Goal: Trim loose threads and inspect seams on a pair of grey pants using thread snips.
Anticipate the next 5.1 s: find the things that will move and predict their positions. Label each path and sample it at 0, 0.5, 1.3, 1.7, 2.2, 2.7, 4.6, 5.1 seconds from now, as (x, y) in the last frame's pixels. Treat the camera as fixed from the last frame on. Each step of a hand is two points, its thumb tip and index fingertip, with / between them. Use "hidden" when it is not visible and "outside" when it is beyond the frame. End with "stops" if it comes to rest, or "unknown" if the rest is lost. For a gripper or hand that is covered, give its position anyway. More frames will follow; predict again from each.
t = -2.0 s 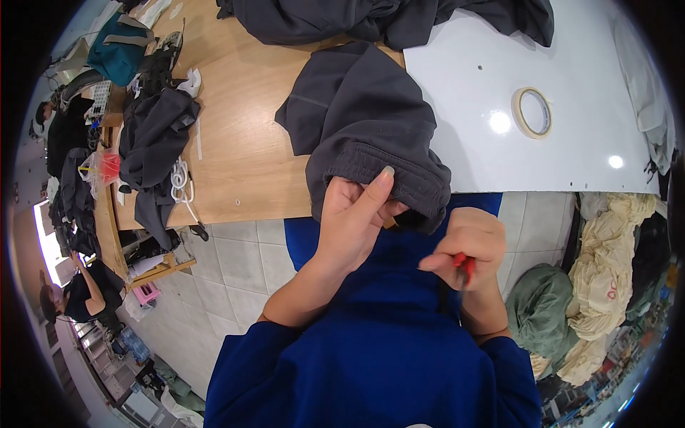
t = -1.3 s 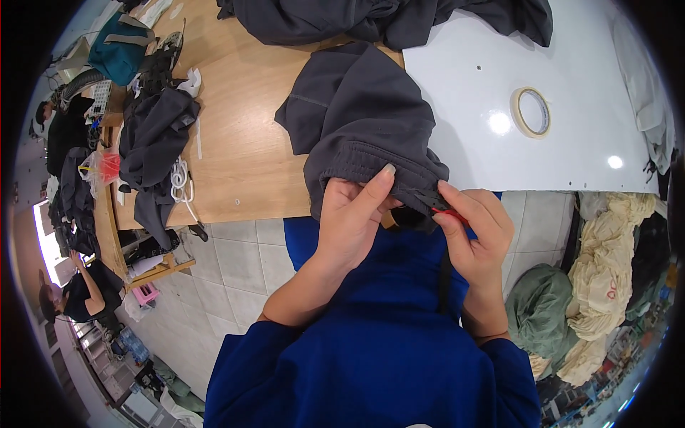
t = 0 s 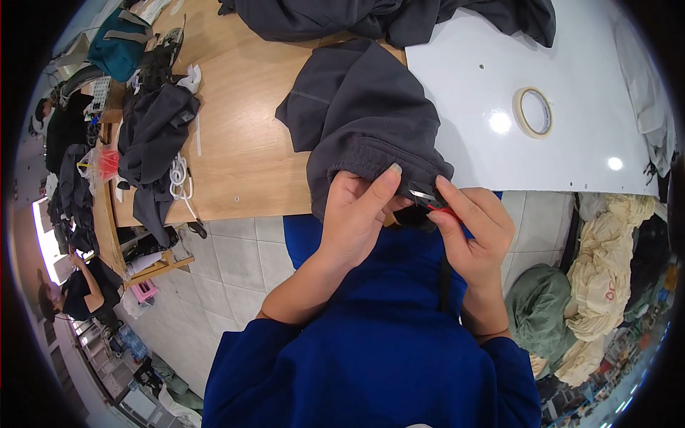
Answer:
dark grey shorts: (365, 121) (364, 123) (365, 124) (365, 124) (365, 124) (367, 124) (377, 137) (374, 126)
red thread snips: (437, 207) (431, 207) (436, 202) (433, 207) (441, 205) (446, 213) (495, 167) (441, 187)
left hand: (385, 169)/(397, 155) (384, 171)/(400, 162) (389, 174)/(405, 165) (391, 176)/(404, 165) (391, 175)/(404, 165) (412, 207)/(408, 171) (396, 209)/(414, 174) (409, 185)/(418, 178)
right hand: (429, 213)/(442, 181) (428, 215)/(438, 187) (434, 213)/(442, 187) (429, 216)/(438, 189) (438, 217)/(447, 190) (437, 221)/(451, 190) (472, 172)/(458, 168) (422, 184)/(433, 160)

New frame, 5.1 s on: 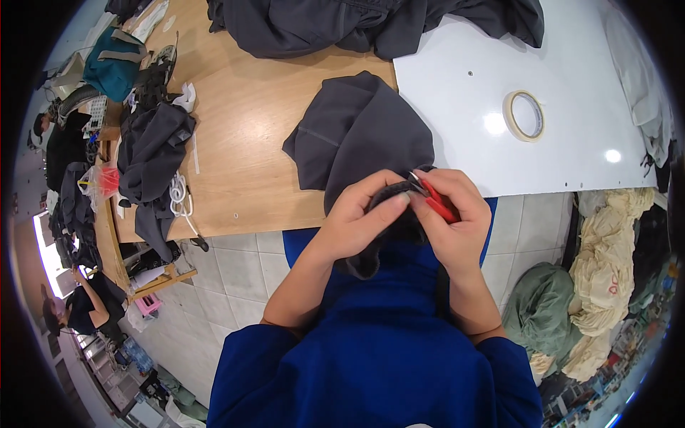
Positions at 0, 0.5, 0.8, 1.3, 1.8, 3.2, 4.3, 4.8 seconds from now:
red thread snips: (433, 199) (493, 175) (451, 194) (444, 267) (439, 229) (438, 210) (438, 211) (444, 208)
left hand: (402, 198)/(411, 190) (385, 182)/(395, 183) (403, 199)/(419, 191) (373, 166)/(389, 173) (390, 186)/(399, 183) (368, 179)/(392, 202) (385, 181)/(401, 198) (390, 181)/(404, 197)
right hand: (415, 197)/(424, 173) (468, 173)/(460, 170) (416, 188)/(413, 183) (418, 250)/(419, 254) (411, 214)/(421, 203) (418, 220)/(417, 198) stops

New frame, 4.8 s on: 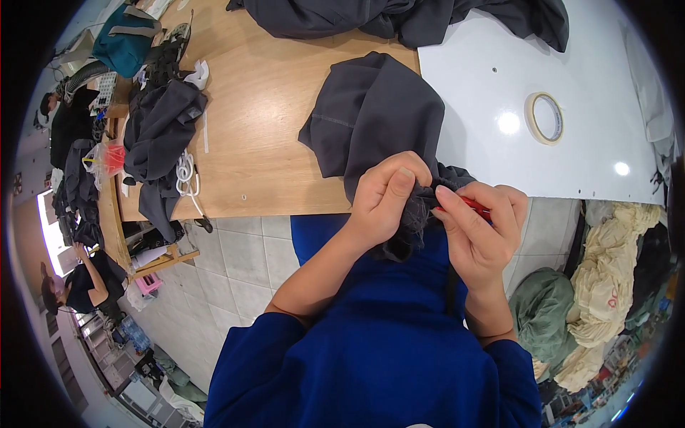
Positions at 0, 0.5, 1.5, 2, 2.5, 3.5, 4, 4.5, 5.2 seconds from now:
red thread snips: (462, 203) (460, 200) (453, 210) (439, 203) (442, 204) (453, 206) (412, 248) (439, 203) (460, 227)
right hand: (438, 212)/(441, 190) (437, 210)/(440, 189) (440, 221)/(449, 192) (433, 213)/(440, 187) (439, 213)/(444, 193) (449, 214)/(456, 189) (411, 254)/(405, 225) (436, 209)/(445, 180) (415, 230)/(450, 181)

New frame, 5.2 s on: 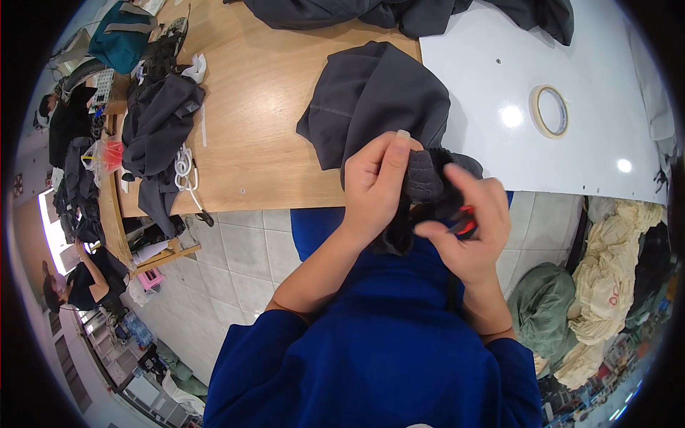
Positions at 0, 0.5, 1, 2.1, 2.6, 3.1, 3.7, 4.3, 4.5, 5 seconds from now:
red thread snips: (463, 221) (439, 273) (446, 216) (452, 196) (448, 195) (449, 199) (473, 210) (439, 266) (475, 217) (460, 195)
left hand: (401, 139)/(420, 157) (401, 135)/(416, 148) (414, 148)/(423, 157) (402, 135)/(423, 158) (410, 135)/(422, 159) (412, 136)/(426, 159) (396, 128)/(425, 155) (393, 129)/(423, 150) (419, 147)/(422, 149) (420, 150)/(425, 150)
right hand: (417, 224)/(453, 174) (414, 245)/(422, 238) (427, 192)/(446, 189) (450, 201)/(460, 184) (449, 203)/(458, 189) (450, 206)/(459, 190) (442, 221)/(474, 178) (423, 233)/(426, 227) (444, 221)/(468, 185) (462, 202)/(465, 175)

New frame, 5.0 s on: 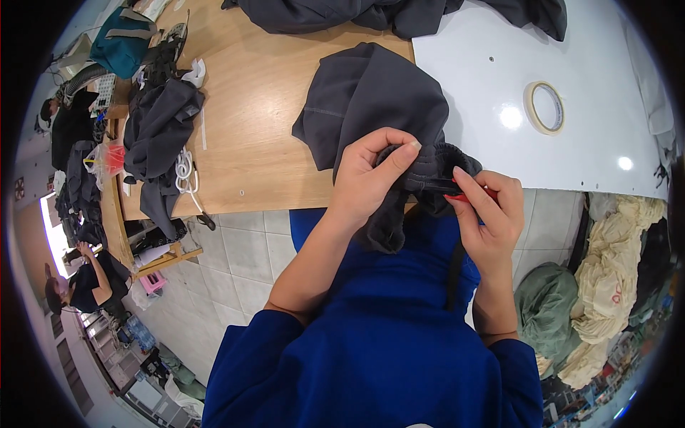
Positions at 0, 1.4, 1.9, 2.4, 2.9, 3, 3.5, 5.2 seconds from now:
red thread snips: (454, 192) (450, 197) (447, 198) (446, 198) (451, 196) (451, 197) (448, 200) (438, 267)
left hand: (413, 148)/(417, 148) (419, 152)/(423, 151) (419, 152)/(423, 153) (416, 149)/(420, 150) (414, 146)/(418, 149) (414, 145)/(417, 148) (411, 146)/(415, 145) (395, 132)/(411, 147)
right hand: (457, 199)/(458, 171) (456, 204)/(451, 179) (450, 205)/(449, 181) (447, 204)/(450, 175) (445, 203)/(452, 174) (445, 204)/(454, 174) (442, 203)/(452, 176) (413, 245)/(408, 214)

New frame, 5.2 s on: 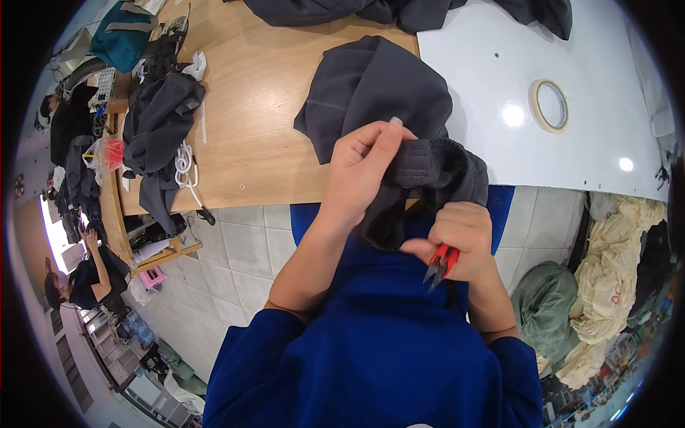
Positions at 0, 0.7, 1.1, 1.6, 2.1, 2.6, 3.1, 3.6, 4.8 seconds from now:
dark grey shorts: (382, 108) (370, 126) (369, 121) (361, 110) (299, 2) outside (371, 56) (385, 128) (354, 135)
red thread snips: (441, 264) (444, 188) (404, 200) (549, 157) hidden hidden hidden (514, 161) (427, 185)
left hand: (399, 127)/(415, 142) (322, 161)/(322, 150) (349, 169)/(359, 153) (283, 132)/(302, 101) (99, 73)/(106, 27) unknown
right hand: (416, 241)/(412, 211) (432, 171)/(426, 147) (386, 205)/(391, 184) (526, 134)/(526, 118) unknown

